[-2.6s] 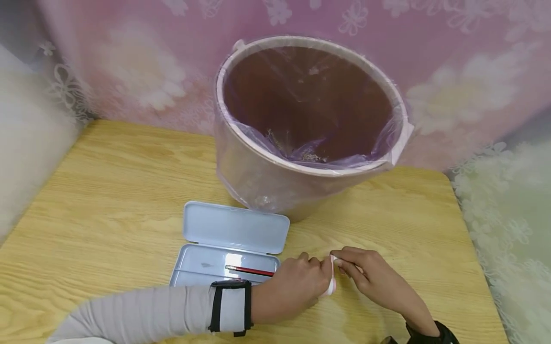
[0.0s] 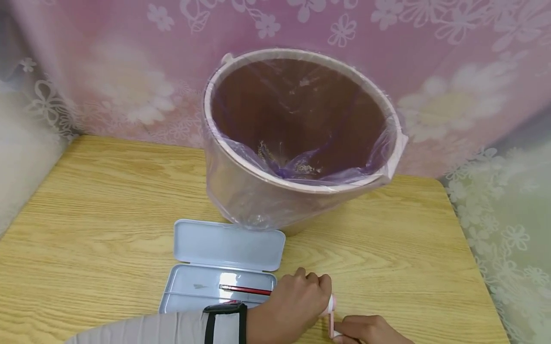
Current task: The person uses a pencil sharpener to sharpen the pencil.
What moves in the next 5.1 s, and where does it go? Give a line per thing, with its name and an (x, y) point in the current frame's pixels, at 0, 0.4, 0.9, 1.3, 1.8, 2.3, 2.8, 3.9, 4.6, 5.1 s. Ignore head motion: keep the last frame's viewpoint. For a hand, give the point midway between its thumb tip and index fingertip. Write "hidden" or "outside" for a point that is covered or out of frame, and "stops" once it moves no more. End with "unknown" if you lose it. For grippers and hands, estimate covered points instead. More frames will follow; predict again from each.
right hand: (333, 333) (340, 332) (344, 316) (342, 284) (335, 276) (329, 283) (330, 304) (331, 330) (347, 309) (340, 283)

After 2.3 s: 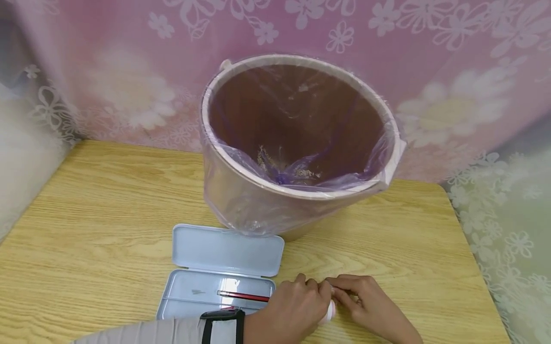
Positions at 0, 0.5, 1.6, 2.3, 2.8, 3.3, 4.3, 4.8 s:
right hand: (328, 289) (329, 311) (331, 338) (347, 316) (340, 289) (326, 323) (344, 298) (333, 285)

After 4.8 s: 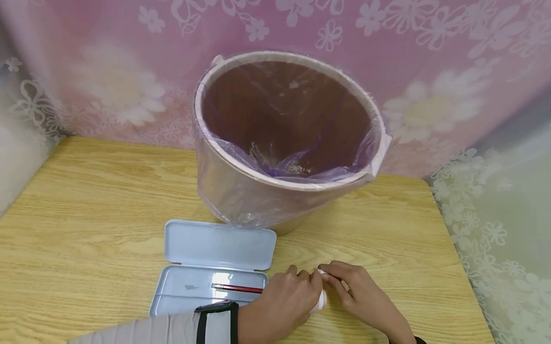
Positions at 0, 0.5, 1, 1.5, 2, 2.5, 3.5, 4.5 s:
right hand: (323, 277) (319, 281) (321, 306) (328, 332) (336, 327) (331, 281) (332, 329) (336, 294)

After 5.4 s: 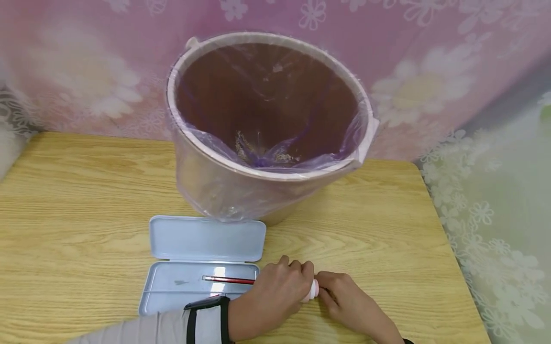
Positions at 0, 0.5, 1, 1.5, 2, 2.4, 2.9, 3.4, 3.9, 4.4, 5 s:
left hand: (303, 283) (302, 280) (309, 278) (307, 270) (303, 280) (302, 282) (305, 280) stops
right hand: (317, 294) (316, 317) (329, 284) (316, 262) (316, 293) (324, 321) (329, 301) (317, 268) (311, 301) (322, 324) (326, 322)

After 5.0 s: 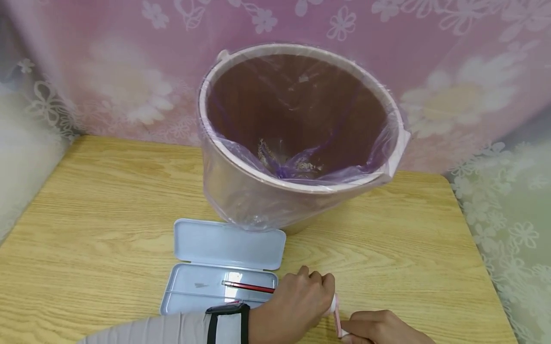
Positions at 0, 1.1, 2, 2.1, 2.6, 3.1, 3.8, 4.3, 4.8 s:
right hand: (347, 339) (342, 280) (334, 331) (339, 336) (349, 307) (337, 283) (332, 318) (342, 340) (350, 303)

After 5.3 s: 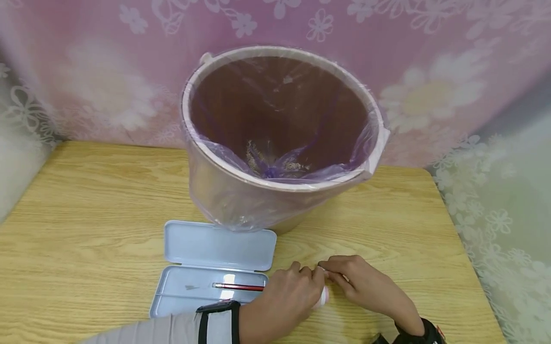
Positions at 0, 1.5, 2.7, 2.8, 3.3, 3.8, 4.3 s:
left hand: (314, 279) (314, 288) (313, 289) (312, 290) (318, 288) (315, 284) (313, 292)
right hand: (324, 274) (322, 310) (335, 329) (336, 323) (337, 294) (325, 274) (326, 299)

